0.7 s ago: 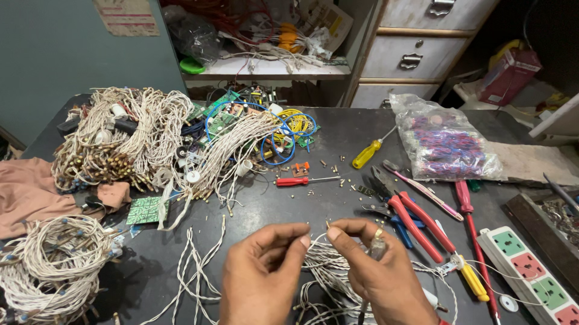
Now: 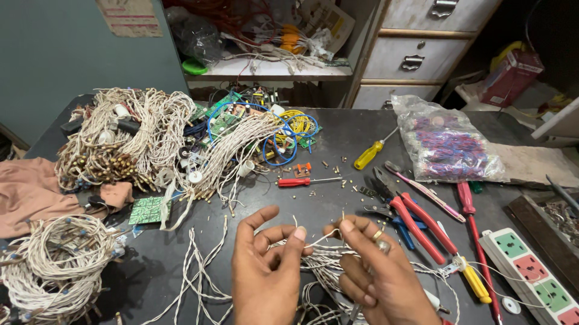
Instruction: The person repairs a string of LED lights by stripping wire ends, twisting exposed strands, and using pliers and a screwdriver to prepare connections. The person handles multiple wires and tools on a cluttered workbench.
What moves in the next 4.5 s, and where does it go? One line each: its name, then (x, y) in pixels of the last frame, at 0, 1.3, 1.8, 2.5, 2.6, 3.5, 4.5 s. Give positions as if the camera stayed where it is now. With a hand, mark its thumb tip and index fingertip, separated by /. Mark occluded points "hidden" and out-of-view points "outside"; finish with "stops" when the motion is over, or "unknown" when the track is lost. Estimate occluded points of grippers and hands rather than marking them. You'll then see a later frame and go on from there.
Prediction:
white twisted LED string wire: (320, 239) (317, 239) (310, 233) (318, 229) stops
left hand: (299, 231)/(273, 210) (304, 237)/(287, 229) (306, 236)/(289, 220) (305, 242)/(293, 220) (305, 242)/(293, 220) (311, 241)/(308, 223) (310, 233)/(306, 230)
right hand: (347, 230)/(335, 233) (344, 239)/(336, 232) (339, 238)/(332, 233) (337, 237)/(333, 232) (335, 239)/(332, 234) (331, 239)/(329, 237) (330, 241)/(328, 241)

